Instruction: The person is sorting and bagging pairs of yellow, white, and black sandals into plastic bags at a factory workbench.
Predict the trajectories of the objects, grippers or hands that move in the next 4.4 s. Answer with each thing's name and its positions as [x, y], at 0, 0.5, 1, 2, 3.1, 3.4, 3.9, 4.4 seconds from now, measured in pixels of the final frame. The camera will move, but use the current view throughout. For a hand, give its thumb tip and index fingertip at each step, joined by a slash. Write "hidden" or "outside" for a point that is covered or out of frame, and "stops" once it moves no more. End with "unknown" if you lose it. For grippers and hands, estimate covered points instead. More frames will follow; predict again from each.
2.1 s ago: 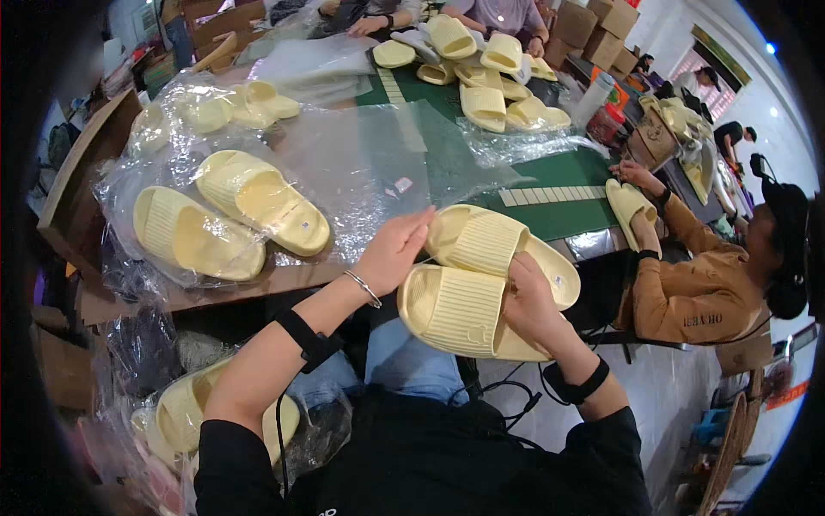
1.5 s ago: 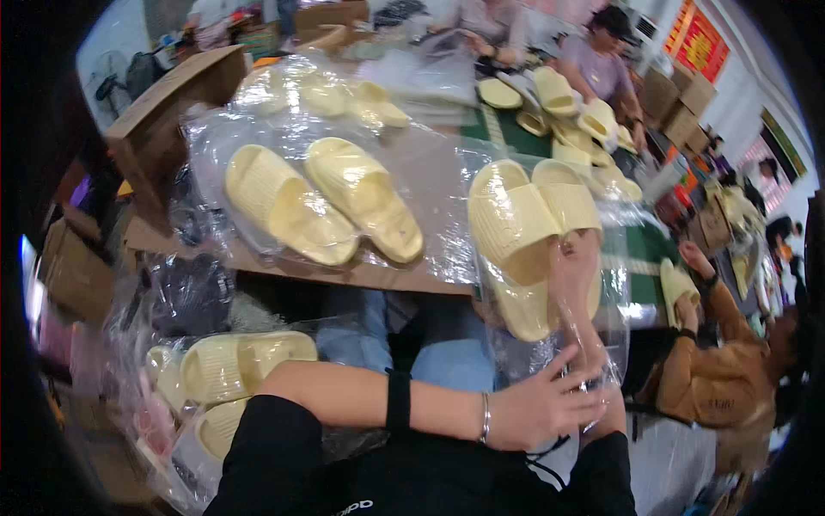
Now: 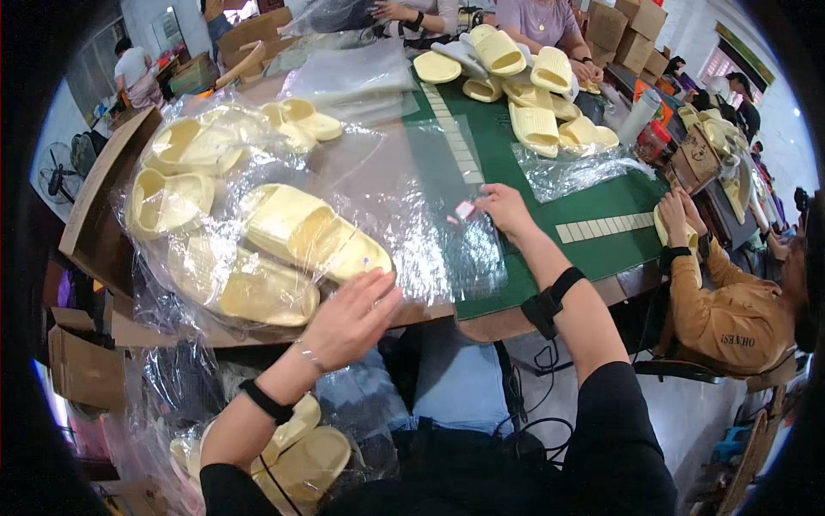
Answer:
pair of yellow sandals: [522, 59] [522, 59] [522, 59] [511, 221] [506, 249] [532, 261] [579, 299] [608, 303]
clear plastic bag: [412, 213] [412, 213] [412, 213] [412, 213] [412, 213] [391, 204] [430, 220] [441, 221]
left hand: [385, 325]/[398, 292] [377, 282]/[382, 258] [382, 290]/[387, 268] [382, 276]/[385, 260] [386, 273]/[386, 258] [376, 262]/[376, 260] [435, 277]/[426, 278] [456, 269]/[452, 266]
right hand: [475, 200]/[478, 194] [496, 152]/[502, 148] [544, 111]/[543, 105] [495, 306]/[485, 296] [511, 245]/[504, 229] [540, 264]/[542, 234] [587, 302]/[592, 285] [616, 307]/[621, 289]

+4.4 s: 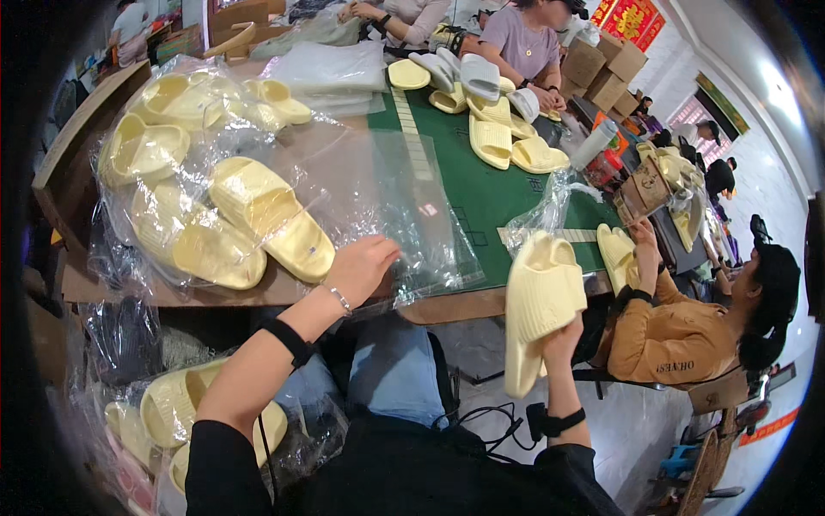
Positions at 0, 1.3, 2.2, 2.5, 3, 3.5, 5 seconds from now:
pair of yellow sandals: [544, 303] [455, 328] [478, 248] [458, 232] [325, 108] [209, 97] [315, 135]
pair of yellow sandals: [619, 258] [619, 258] [619, 258] [619, 258] [619, 258] [619, 258] [537, 230]
clear plastic bag: [387, 213] [402, 222] [467, 241] [465, 255] [343, 155] [222, 110] [322, 143]
bagged pair of yellow sandals: [206, 415] [206, 415] [206, 415] [206, 415] [206, 415] [206, 415] [237, 418]
left hand: [397, 256]/[393, 252] [425, 251]/[432, 249] [508, 376]/[541, 351] [497, 427]/[528, 409] [400, 375]/[442, 343] [186, 150]/[190, 118] [283, 392]/[279, 334]
right hand: [552, 307]/[557, 292] [473, 329]/[469, 307] [483, 283]/[482, 274] [489, 246]/[493, 241] [325, 87]/[344, 84] [363, 268]/[350, 239] [541, 232]/[551, 228]

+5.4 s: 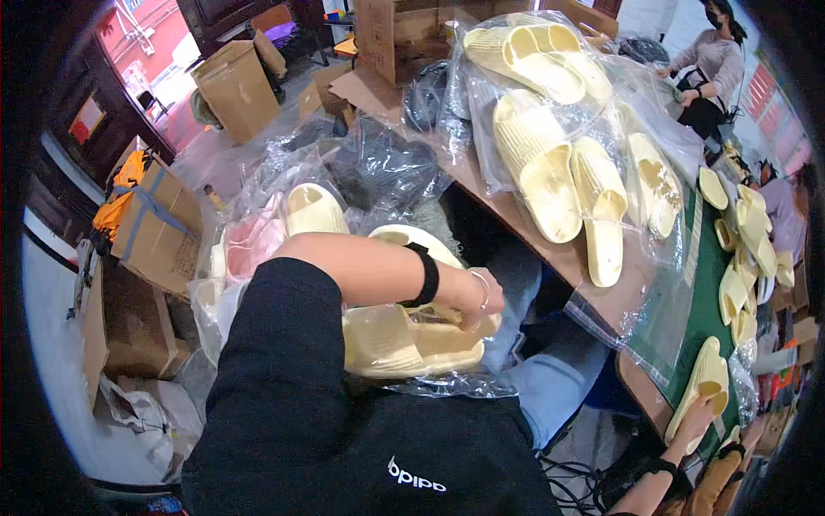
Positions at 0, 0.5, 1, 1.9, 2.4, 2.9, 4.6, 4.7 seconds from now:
pair of yellow sandals: [701, 387] [703, 390] [699, 385] [662, 453] [659, 461] [647, 452] [693, 268] [669, 264]
clear plastic bag: [638, 303] [638, 303] [638, 303] [661, 309] [679, 299] [660, 313] [694, 309] [673, 295]
bagged pair of yellow sandals: [412, 322] [338, 184] [298, 198] [299, 191] stops
left hand: [459, 326]/[484, 307] [337, 165]/[349, 142] [306, 148]/[328, 104] [607, 333]/[633, 329] [669, 325]/[664, 324] [619, 342]/[648, 332] [631, 426]/[666, 420] [631, 373]/[663, 362]
right hand: [708, 396]/[709, 403] [711, 393]/[709, 402] [709, 398]/[717, 397] [659, 463]/[665, 455] [654, 472]/[667, 457] [644, 465]/[655, 449] [693, 273]/[693, 273] [656, 282]/[671, 264]

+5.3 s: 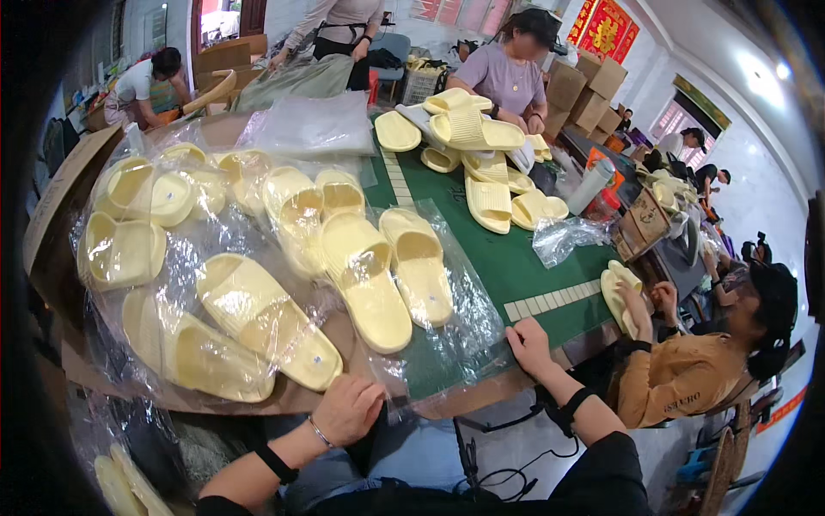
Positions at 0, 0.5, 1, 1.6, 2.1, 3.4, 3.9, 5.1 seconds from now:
left hand: [377, 403]/[383, 389] [374, 420]/[380, 411] [329, 449]/[338, 439] [229, 505]/[220, 505] [269, 515]/outside unknown
right hand: [508, 330]/[516, 336] [510, 341]/[518, 342] [505, 347]/[513, 339] [501, 349]/[509, 343] [499, 342]/[503, 339] [455, 342]/[455, 353] [322, 425]/[310, 418] [231, 434]/[228, 423]

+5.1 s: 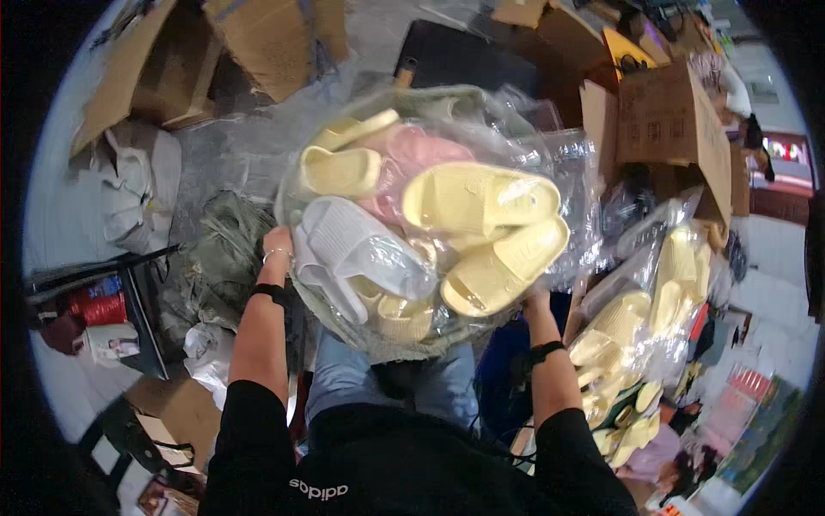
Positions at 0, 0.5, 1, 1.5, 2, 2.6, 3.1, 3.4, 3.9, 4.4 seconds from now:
green woven sack: [419, 232] [451, 228] [456, 250] [425, 248] [437, 253] [432, 249] [494, 269] [571, 291] [478, 254] [448, 250]
left hand: [288, 226]/[281, 227] [283, 231]/[278, 237] [254, 238]/[258, 252] [313, 167]/[291, 142] [328, 144]/[308, 137] [343, 127]/[335, 125] [308, 117]/[316, 117] [332, 38]/[346, 44] [326, 221]/[288, 223] [259, 275]/[254, 276]
right hand: [524, 274]/[527, 265] [581, 297]/[567, 291] [605, 318]/[595, 311] [571, 294]/[571, 284] [569, 285]/[557, 290] [549, 261]/[540, 258] [653, 299]/[639, 289] [712, 358]/[704, 348] [651, 312]/[643, 306] [578, 320]/[578, 324]

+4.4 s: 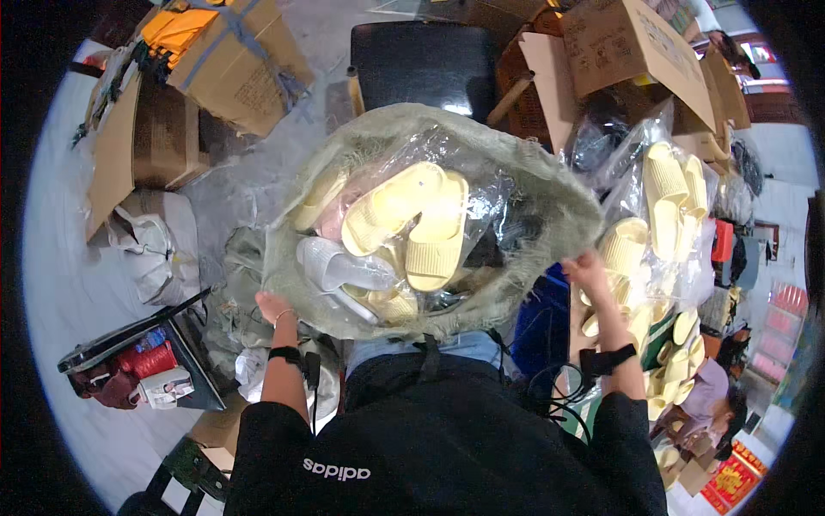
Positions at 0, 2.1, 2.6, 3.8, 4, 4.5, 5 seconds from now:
pair of yellow sandals: hidden hidden [654, 296] [479, 203] [408, 265] [411, 276] [411, 276]
pair of yellow sandals: hidden hidden [614, 339] [453, 273] [418, 305] [427, 303] [427, 303]
clear plastic bag: hidden hidden [652, 299] [481, 208] [417, 269] [417, 277] [417, 277]
clear plastic bag: hidden hidden [601, 348] [459, 276] [429, 305] [438, 300] [438, 300]
green woven sack: [425, 226] [448, 249] [391, 243] [408, 266] [420, 264] [445, 240] [429, 238]
left hand: [274, 298]/[271, 301] [218, 256]/[228, 254] [233, 279]/[240, 278] [402, 400]/[407, 391] [403, 396]/[399, 395] [420, 367]/[414, 369] [421, 359]/[419, 358]
right hand: [565, 255]/[568, 260] [599, 266]/[597, 263] [606, 349]/[612, 358] [551, 355]/[551, 344] [488, 326]/[480, 318] [668, 235]/[685, 253] [697, 235]/[703, 225]

